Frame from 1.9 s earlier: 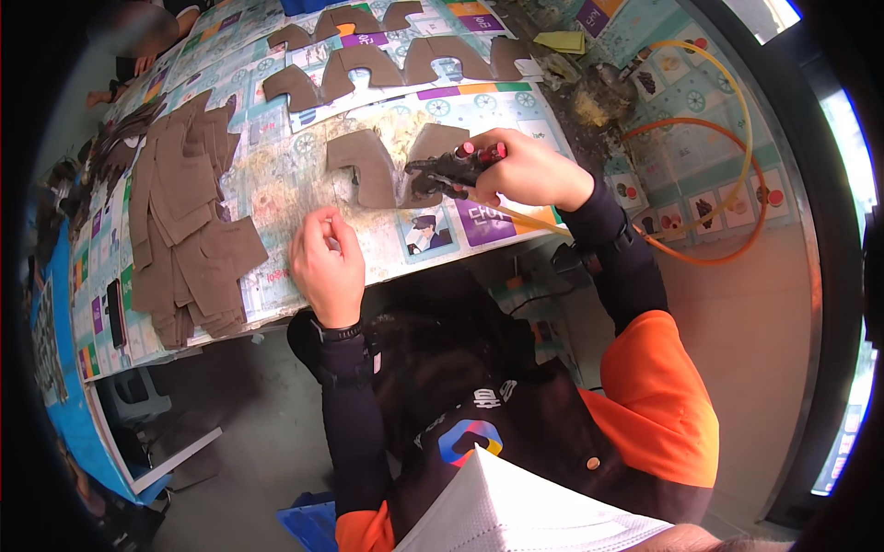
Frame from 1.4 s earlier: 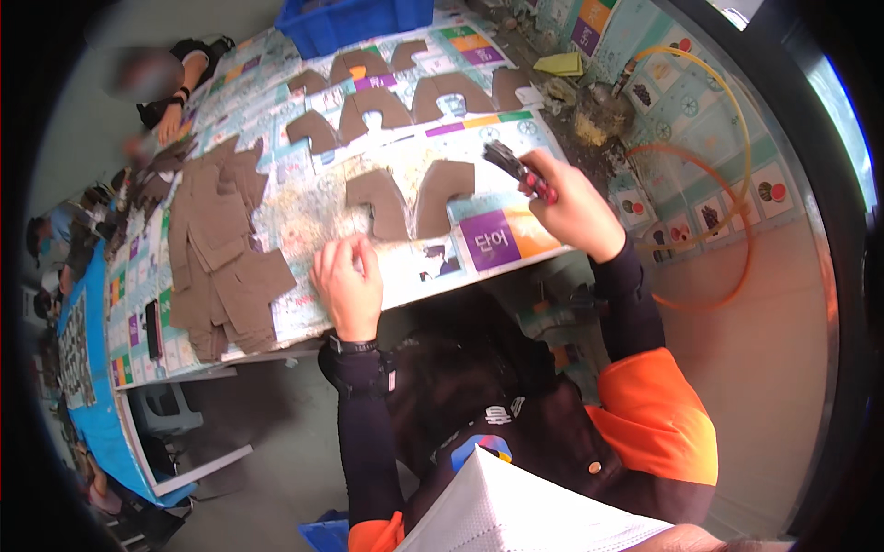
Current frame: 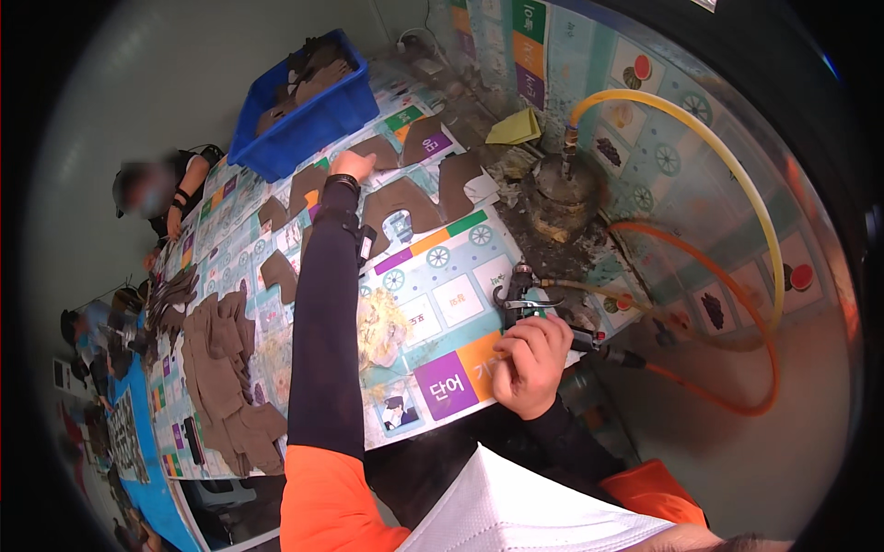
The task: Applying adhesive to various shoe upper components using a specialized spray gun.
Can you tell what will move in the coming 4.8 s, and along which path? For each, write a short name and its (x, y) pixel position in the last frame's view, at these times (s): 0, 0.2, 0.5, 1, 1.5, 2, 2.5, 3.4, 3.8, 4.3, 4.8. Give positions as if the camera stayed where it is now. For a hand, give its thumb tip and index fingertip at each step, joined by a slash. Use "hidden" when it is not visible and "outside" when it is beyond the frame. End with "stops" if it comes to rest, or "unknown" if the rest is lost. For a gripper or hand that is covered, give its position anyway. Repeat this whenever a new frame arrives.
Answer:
brown V-shaped shoe upper: (398, 152) (396, 153) (396, 153) (396, 153) (396, 153) (377, 152) (262, 179) (120, 451) (160, 478) (150, 463) hidden
printed board carrying brown shoe uppers: (384, 186) (384, 186) (384, 186) (374, 185) (366, 185) (351, 180) (259, 230) (147, 474) (187, 501) (179, 488) (152, 449)
left hand: (372, 155)/(357, 164) (333, 161)/(321, 170) (280, 275)/(271, 291) (297, 273)/(301, 293) (296, 265)/(304, 268) (292, 273)/(295, 257) (223, 370)/(220, 349) outside/(208, 550) outside/(251, 551) (231, 534)/(229, 531) (165, 492)/(179, 489)
right hand: (508, 356)/(503, 346) (511, 355)/(506, 345) (516, 345)/(511, 342) (514, 333)/(513, 333) (523, 324)/(520, 326) (522, 323)/(519, 327) (515, 330)/(513, 333) (528, 321)/(522, 323) (543, 307)/(536, 309) (554, 298)/(545, 301) (559, 299)/(552, 301)

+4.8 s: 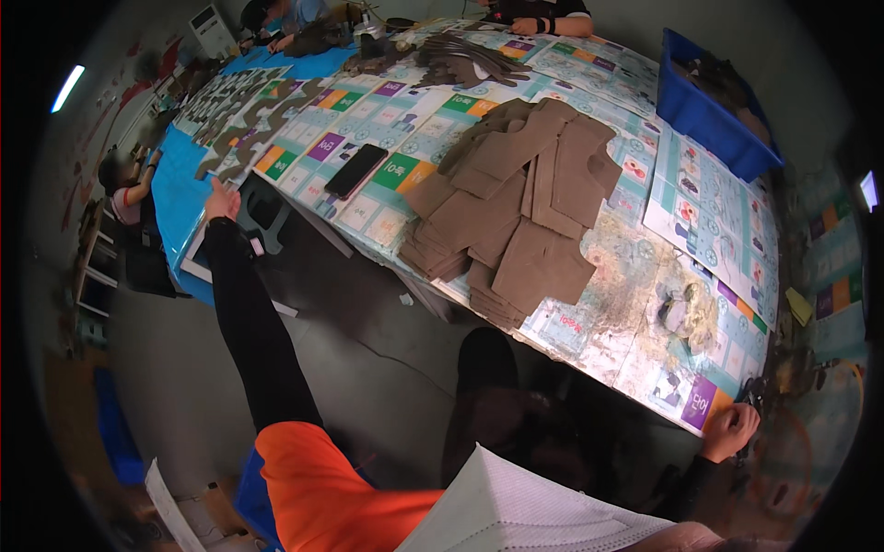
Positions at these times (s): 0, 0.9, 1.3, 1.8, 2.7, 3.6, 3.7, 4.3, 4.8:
black spray gun with red knobs: (751, 395) (751, 395) (751, 395) (751, 395) (751, 395) (751, 395) (751, 395) (739, 392) (756, 338)
printed board carrying brown shoe uppers: (256, 127) (288, 123) stops
brown V-shaped shoe upper: hidden hidden hidden (565, 146) (715, 225) (662, 314) (662, 311) (675, 324) (675, 324)
left hand: (213, 173)/(229, 184) (458, 196)/(460, 179) (524, 140)/(531, 113) (516, 146)/(550, 104) (636, 131)/(616, 111) (641, 286)/(628, 273) (640, 285)/(627, 275) (603, 295)/(605, 284) (607, 307)/(612, 300)
right hand: (735, 409)/(733, 407) (726, 403)/(725, 401) (724, 405)/(723, 404) (723, 404)/(723, 406) (720, 401)/(721, 402) (720, 401)/(721, 405) (721, 403)/(722, 404) (726, 422)/(748, 394) (752, 355)/(747, 339)

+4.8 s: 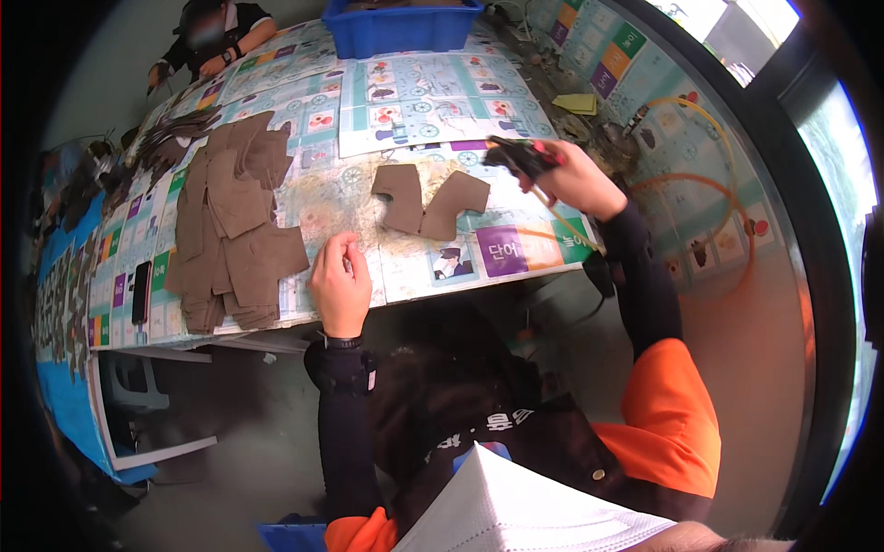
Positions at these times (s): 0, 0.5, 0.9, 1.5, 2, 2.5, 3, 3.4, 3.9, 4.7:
black spray gun with red knobs: (521, 157) (448, 143) (446, 142) (446, 150) (451, 163) (454, 181) (454, 201) (463, 200) (481, 179) (504, 158)
right hand: (531, 173)/(517, 166) (465, 162)/(461, 163) (465, 158)/(461, 158) (469, 165)/(465, 165) (481, 182)/(479, 177) (486, 204)/(477, 196) (485, 221)/(467, 211) (491, 226)/(477, 205) (502, 205)/(493, 194) (522, 179)/(522, 175)

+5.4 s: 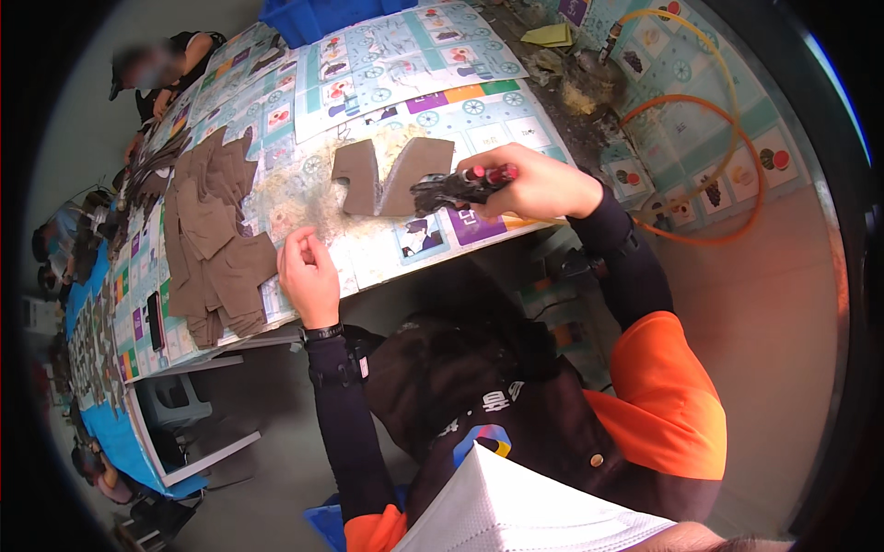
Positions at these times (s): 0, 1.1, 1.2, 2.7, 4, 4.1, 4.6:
black spray gun with red knobs: (456, 189) (534, 138) stops
printed picture board: (398, 63) (398, 63) (398, 63) (415, 70) (407, 66) stops
brown V-shaped shoe upper: (380, 189) outside outside (320, 64) stops
brown V-shaped shoe upper: hidden hidden hidden hidden (202, 209) (201, 207) (277, 140)
left hand: (313, 238)/(311, 231) (272, 1)/(273, 5) (270, 27)/(274, 29) (304, 120)/(298, 122) (199, 229)/(177, 201) (199, 230)/(176, 203) (256, 167)/(247, 168)
right hand: (484, 208)/(466, 192) (541, 184)/(537, 161) (535, 188)/(531, 166) (532, 184)/(531, 176) (533, 179)/(533, 176) (533, 180)/(533, 177) (531, 173)/(530, 172)

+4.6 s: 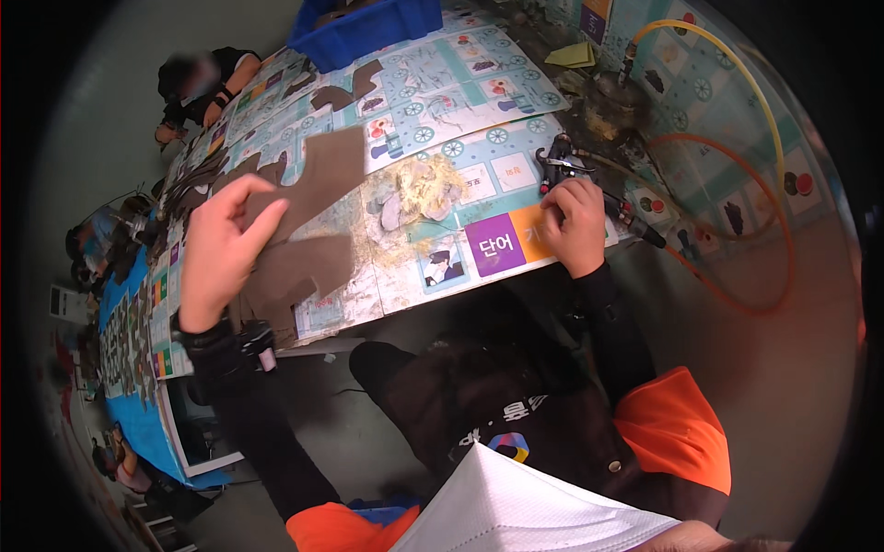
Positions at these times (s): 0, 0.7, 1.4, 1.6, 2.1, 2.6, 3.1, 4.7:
black spray gun with red knobs: (561, 164) (561, 164) (561, 164) (563, 170) (542, 147) (416, 128) (398, 145) (422, 181)
brown V-shaped shoe upper: (297, 193) (412, 207) (407, 223) stops
left hand: (285, 207)/(277, 207) (385, 212)/(387, 224) (345, 262)/(342, 259) (349, 267)/(346, 262) stops
right hand: (554, 205)/(552, 205) (556, 210)/(554, 210) (599, 216)/(591, 177) (599, 205)/(588, 167) (595, 170)/(571, 160) (441, 144)/(440, 143) (420, 153)/(437, 158) (458, 185)/(467, 190)

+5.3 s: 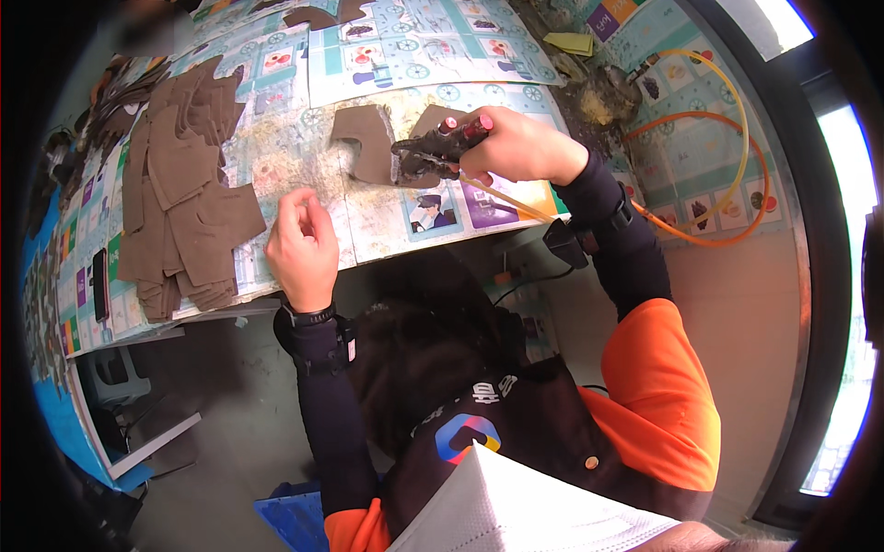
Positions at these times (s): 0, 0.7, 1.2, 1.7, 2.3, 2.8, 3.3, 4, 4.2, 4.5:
black spray gun with red knobs: (437, 149) (449, 151) (467, 120) (483, 101) (487, 120) (557, 152) (559, 145) stops
brown V-shaped shoe upper: (389, 156) (389, 156) (389, 156) (389, 156) (389, 156) (396, 151) outside (319, 73) (332, 68) (332, 68)
left hand: (314, 199)/(312, 195) (312, 199)/(309, 193) (311, 202)/(309, 195) (309, 203)/(307, 195) (301, 197)/(299, 190) (354, 165)/(338, 166) outside/(309, 7) (305, 81)/(295, 91) (321, 98)/(301, 86) (148, 156)/(135, 133)
right hand: (472, 167)/(480, 172) (482, 171)/(483, 174) (494, 146)/(503, 154) (507, 125)/(497, 121) (507, 144)/(502, 145) (566, 171)/(572, 143) (542, 179)/(543, 165) (536, 182)/(536, 178) (546, 182)/(543, 177) (548, 176)/(544, 173)

